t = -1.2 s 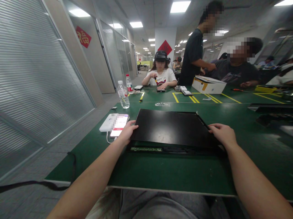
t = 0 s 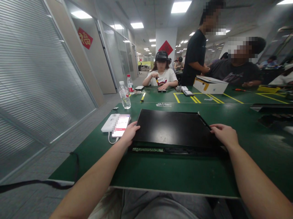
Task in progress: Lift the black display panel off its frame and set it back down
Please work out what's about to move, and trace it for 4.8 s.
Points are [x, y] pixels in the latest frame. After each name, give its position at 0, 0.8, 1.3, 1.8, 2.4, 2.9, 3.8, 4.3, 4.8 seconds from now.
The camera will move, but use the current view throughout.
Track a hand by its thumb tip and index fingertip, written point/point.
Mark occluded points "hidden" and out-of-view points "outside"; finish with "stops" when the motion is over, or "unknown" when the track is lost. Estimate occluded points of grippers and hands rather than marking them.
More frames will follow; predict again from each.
left hand: [141, 127]/[142, 122] [141, 127]/[141, 122] [141, 128]/[141, 122] [141, 128]/[142, 122] [141, 128]/[143, 123] [143, 127]/[143, 122] [141, 131]/[142, 129] stops
right hand: [212, 128]/[210, 128] [212, 128]/[210, 128] [213, 128]/[210, 128] [212, 129]/[210, 129] [214, 135]/[207, 130] stops

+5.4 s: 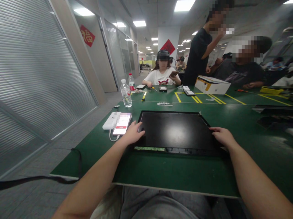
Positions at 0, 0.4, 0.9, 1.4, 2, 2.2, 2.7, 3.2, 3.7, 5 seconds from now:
left hand: [143, 131]/[141, 124] [147, 143]/[150, 132] [143, 147]/[151, 136] [144, 146]/[153, 138] [144, 143]/[153, 139] [145, 144]/[151, 135] [141, 131]/[141, 128] [137, 130]/[142, 127] [137, 130]/[142, 128] [137, 126]/[142, 125]

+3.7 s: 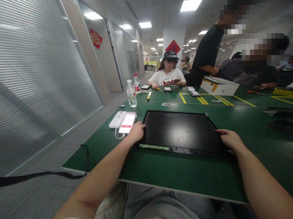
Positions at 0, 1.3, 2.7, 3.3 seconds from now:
left hand: [141, 129]/[147, 128] [142, 125]/[147, 124] [148, 125]/[145, 119] [146, 126]/[150, 120]

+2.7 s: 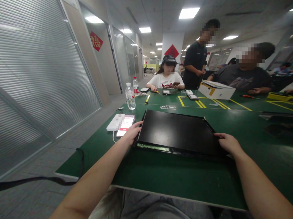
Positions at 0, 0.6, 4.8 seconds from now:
black display panel: [177, 131] [178, 131] [235, 126]
left hand: [146, 128]/[144, 122] [145, 129]/[148, 123] [154, 138]/[155, 135]
right hand: [219, 141]/[213, 135] [219, 142]/[213, 136] [247, 137]/[252, 138]

